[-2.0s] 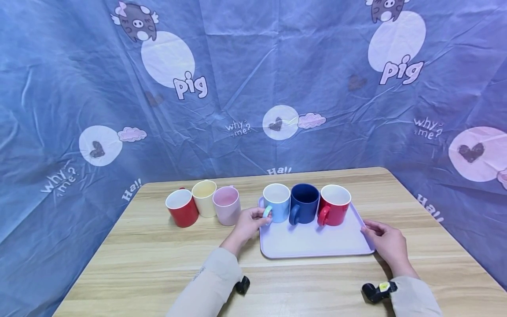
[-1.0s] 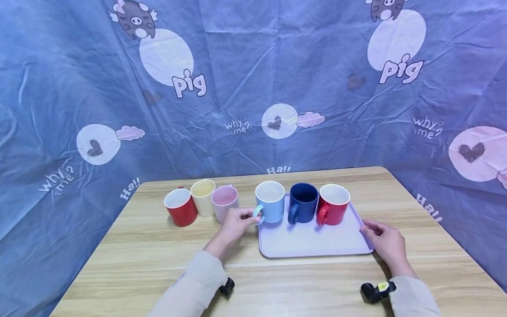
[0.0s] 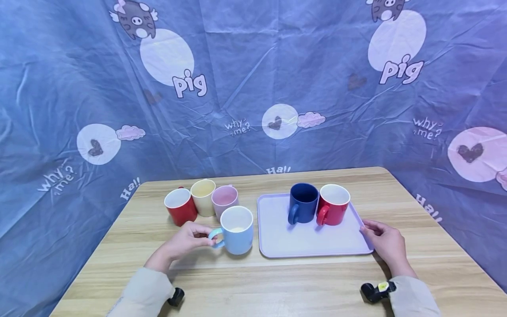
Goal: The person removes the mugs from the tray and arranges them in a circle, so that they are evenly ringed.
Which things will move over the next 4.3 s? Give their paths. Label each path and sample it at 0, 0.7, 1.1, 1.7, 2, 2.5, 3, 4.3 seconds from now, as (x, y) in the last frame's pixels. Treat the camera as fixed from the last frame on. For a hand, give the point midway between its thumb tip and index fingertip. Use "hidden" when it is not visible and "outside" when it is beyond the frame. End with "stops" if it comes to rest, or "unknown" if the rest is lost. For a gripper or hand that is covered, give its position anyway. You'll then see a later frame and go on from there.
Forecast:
light blue mug: (237, 230) (206, 234) (189, 232) (175, 232) (173, 230) (172, 230) hidden (173, 230)
left hand: (218, 244) (185, 247) (168, 245) (153, 245) stops

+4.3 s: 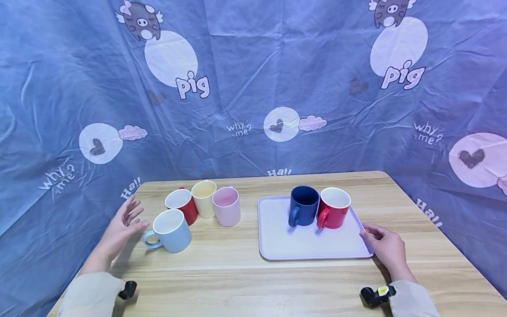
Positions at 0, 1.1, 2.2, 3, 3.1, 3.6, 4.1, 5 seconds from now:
dark blue mug: (304, 205) (304, 205) (304, 205) (304, 205) (304, 204) (304, 204) (304, 205) (285, 212)
left hand: (141, 208) (190, 192) (280, 208) (303, 217) (304, 217) (304, 218) (302, 218) (276, 227)

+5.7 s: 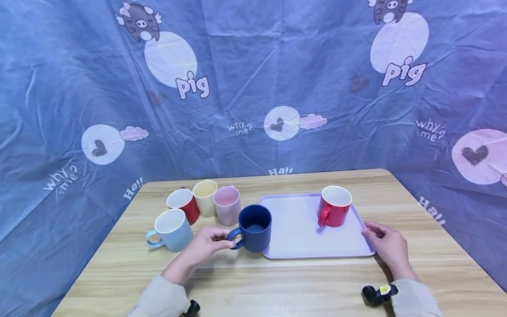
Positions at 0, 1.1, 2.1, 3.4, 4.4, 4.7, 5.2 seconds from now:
dark blue mug: (255, 228) (210, 247) (193, 246) stops
left hand: (239, 244) (188, 263) (172, 264) (170, 256) (180, 210) (202, 202) (251, 203)

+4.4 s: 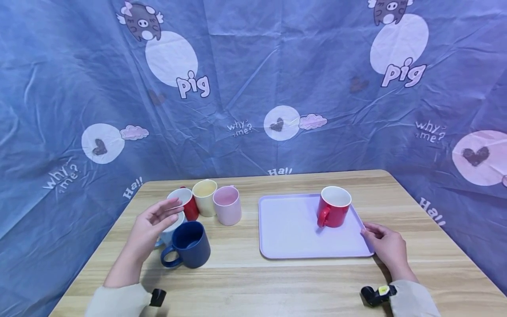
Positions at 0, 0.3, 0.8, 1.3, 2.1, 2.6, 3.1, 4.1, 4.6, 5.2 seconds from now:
red mug with white interior: (335, 207) (335, 207) (335, 207) (335, 207) (335, 207) (334, 206) (335, 206) (305, 196) (282, 193) (260, 205)
left hand: (179, 209) (201, 201) (250, 203) (288, 207) (323, 215) (333, 218) (334, 221) (303, 210) (279, 207) (256, 220)

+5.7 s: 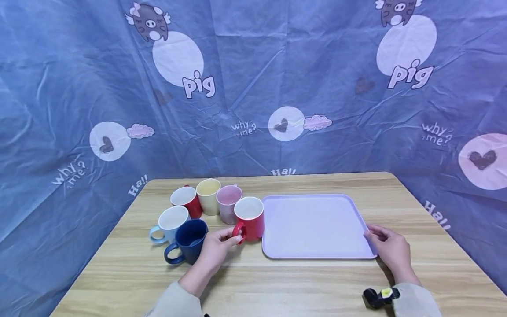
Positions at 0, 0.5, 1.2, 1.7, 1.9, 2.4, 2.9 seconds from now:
red mug with white interior: (250, 218) (243, 225) (228, 229) (223, 228) stops
left hand: (246, 236) (240, 245) (233, 250) (229, 249) (228, 248) stops

